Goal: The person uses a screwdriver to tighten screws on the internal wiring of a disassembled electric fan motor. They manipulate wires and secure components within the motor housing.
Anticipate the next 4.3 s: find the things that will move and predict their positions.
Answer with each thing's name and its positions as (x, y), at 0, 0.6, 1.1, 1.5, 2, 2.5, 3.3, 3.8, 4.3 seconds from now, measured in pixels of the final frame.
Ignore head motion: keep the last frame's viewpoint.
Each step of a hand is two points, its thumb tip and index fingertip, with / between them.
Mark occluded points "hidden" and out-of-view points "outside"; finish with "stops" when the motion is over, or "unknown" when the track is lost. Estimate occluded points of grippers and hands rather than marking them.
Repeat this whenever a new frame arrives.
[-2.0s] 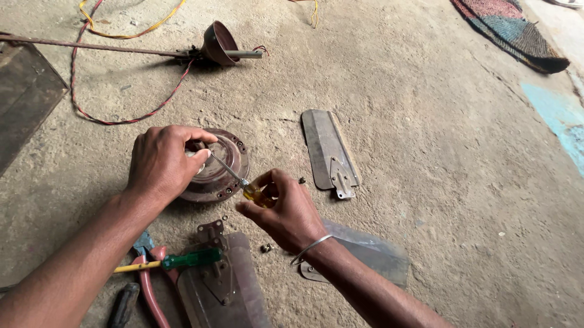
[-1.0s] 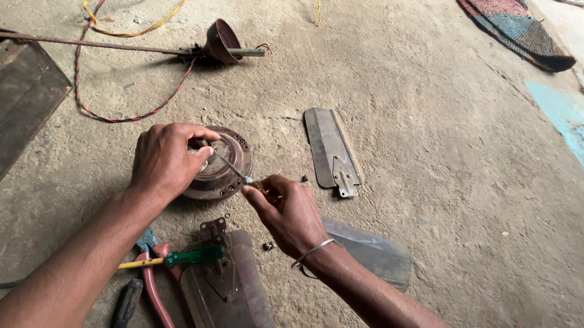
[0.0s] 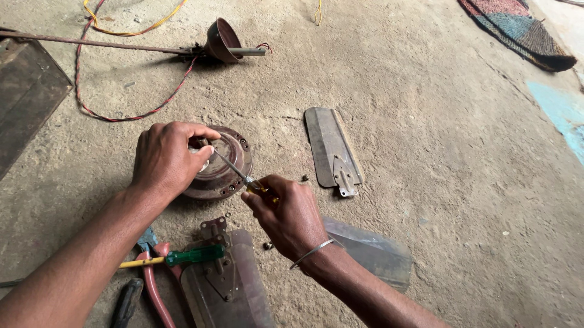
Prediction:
right hand: (247, 195)/(255, 195) (248, 194)/(258, 190) (248, 196)/(260, 184) (250, 192)/(258, 188) (249, 195)/(264, 200) (245, 196)/(258, 200) (243, 189)/(259, 190) (243, 189)/(253, 195) (244, 188)/(252, 199)

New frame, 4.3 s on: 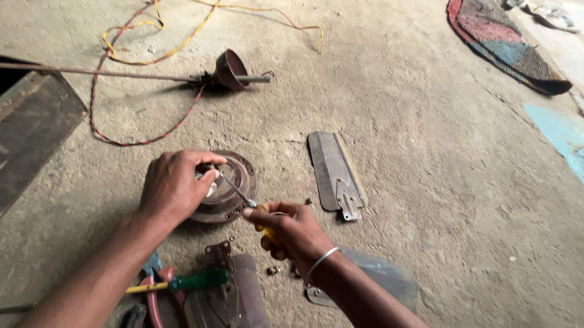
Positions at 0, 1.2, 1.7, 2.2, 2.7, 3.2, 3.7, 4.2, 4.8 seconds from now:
right hand: (247, 211)/(255, 222) (249, 217)/(258, 219) (247, 207)/(250, 222) (247, 223)/(258, 211) (255, 222)/(258, 216) (253, 217)/(262, 211) (257, 205)/(253, 217) (257, 209)/(260, 209) (251, 214)/(255, 224)

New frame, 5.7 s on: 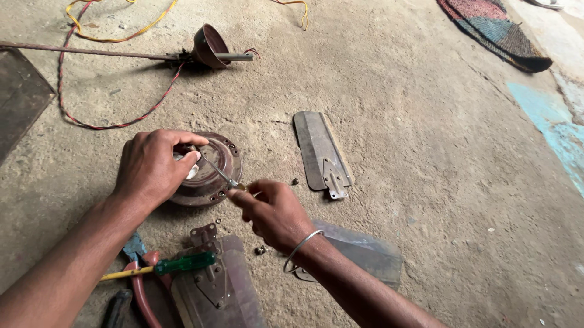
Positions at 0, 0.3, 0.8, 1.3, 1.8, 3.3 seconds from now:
right hand: (233, 194)/(241, 204) (234, 199)/(242, 205) (231, 196)/(243, 209) (235, 192)/(241, 207) (239, 189)/(231, 214) (235, 189)/(240, 210)

